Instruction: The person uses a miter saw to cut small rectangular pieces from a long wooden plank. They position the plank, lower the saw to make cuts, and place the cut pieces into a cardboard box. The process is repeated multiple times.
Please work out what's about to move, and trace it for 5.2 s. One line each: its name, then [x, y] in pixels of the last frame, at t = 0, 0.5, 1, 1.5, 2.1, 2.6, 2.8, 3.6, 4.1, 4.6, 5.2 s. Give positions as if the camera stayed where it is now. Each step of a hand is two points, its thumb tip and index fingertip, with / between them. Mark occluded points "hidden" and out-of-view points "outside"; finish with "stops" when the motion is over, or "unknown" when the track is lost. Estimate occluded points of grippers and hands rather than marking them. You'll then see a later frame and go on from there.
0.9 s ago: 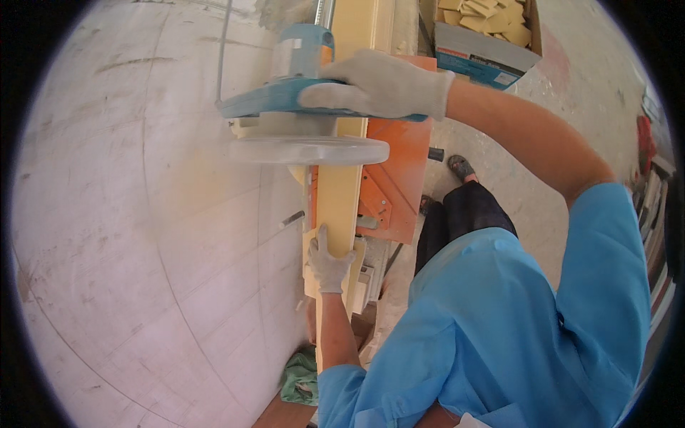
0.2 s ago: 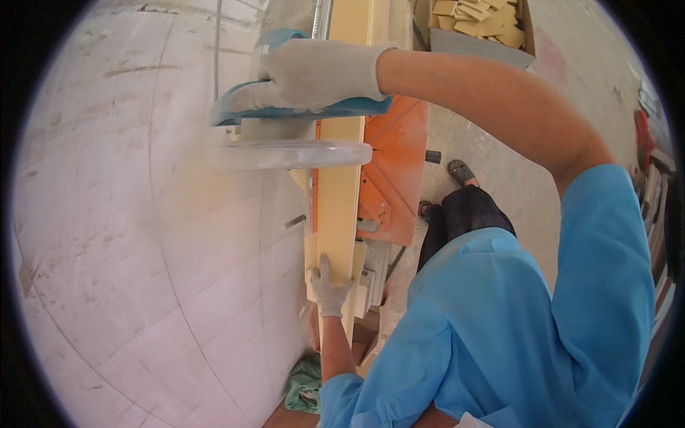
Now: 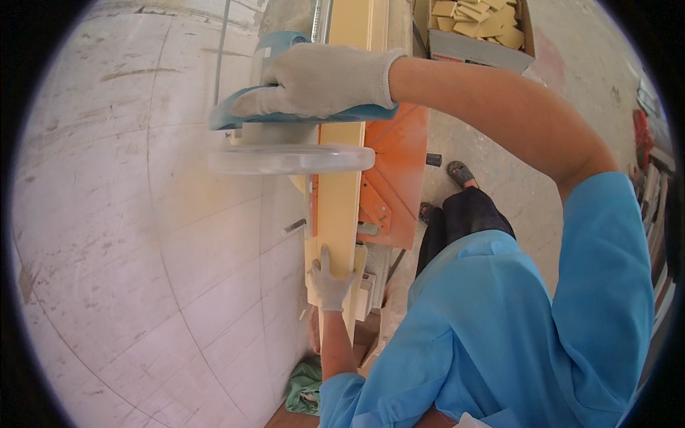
miter saw head with blue handle and clear guard: [287, 124] [289, 125] [293, 126] [295, 127] [285, 125] [287, 125] [289, 125] [282, 123] [287, 125] [287, 125] [311, 125]
left hand: [353, 274]/[324, 247] [353, 266]/[323, 239] [354, 264]/[324, 237] [353, 285]/[323, 263] [353, 267]/[325, 242] [353, 262]/[325, 236] [354, 262]/[324, 236] [349, 280]/[323, 256] [351, 271]/[324, 246] [352, 265]/[324, 239] [354, 263]/[325, 239]
right hand: [265, 103]/[255, 105] [244, 115]/[294, 104] [292, 115]/[274, 111] [296, 106]/[267, 107] [276, 98]/[234, 114] [278, 103]/[235, 114] [276, 117]/[261, 113] [255, 95]/[238, 101] [269, 96]/[226, 106] [280, 98]/[230, 110] [344, 114]/[349, 110]

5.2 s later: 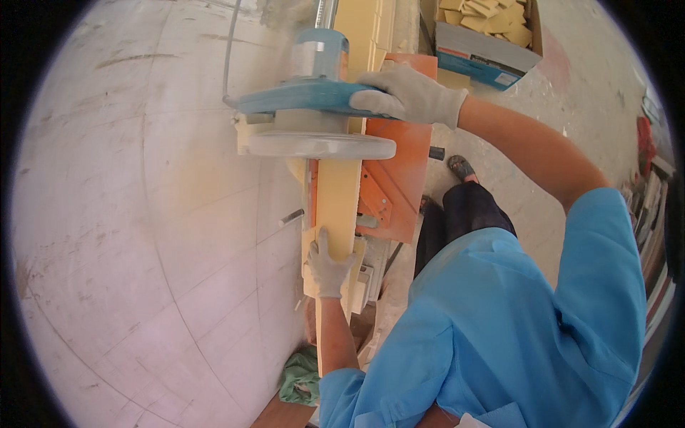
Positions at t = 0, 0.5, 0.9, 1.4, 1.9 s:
miter saw head with blue handle and clear guard: [312, 112] [278, 111] stops
long pale yellow wooden plank: [337, 208] [335, 220] [336, 224] [339, 209] [338, 208]
left hand: [352, 255]/[322, 230] [347, 280]/[320, 255] [348, 279]/[322, 258] [349, 261]/[323, 236] [348, 260]/[323, 234]
right hand: [347, 101]/[352, 98] [259, 78]/[219, 90] [244, 88]/[240, 91] [243, 98]/[247, 84] [224, 107]/[257, 90]

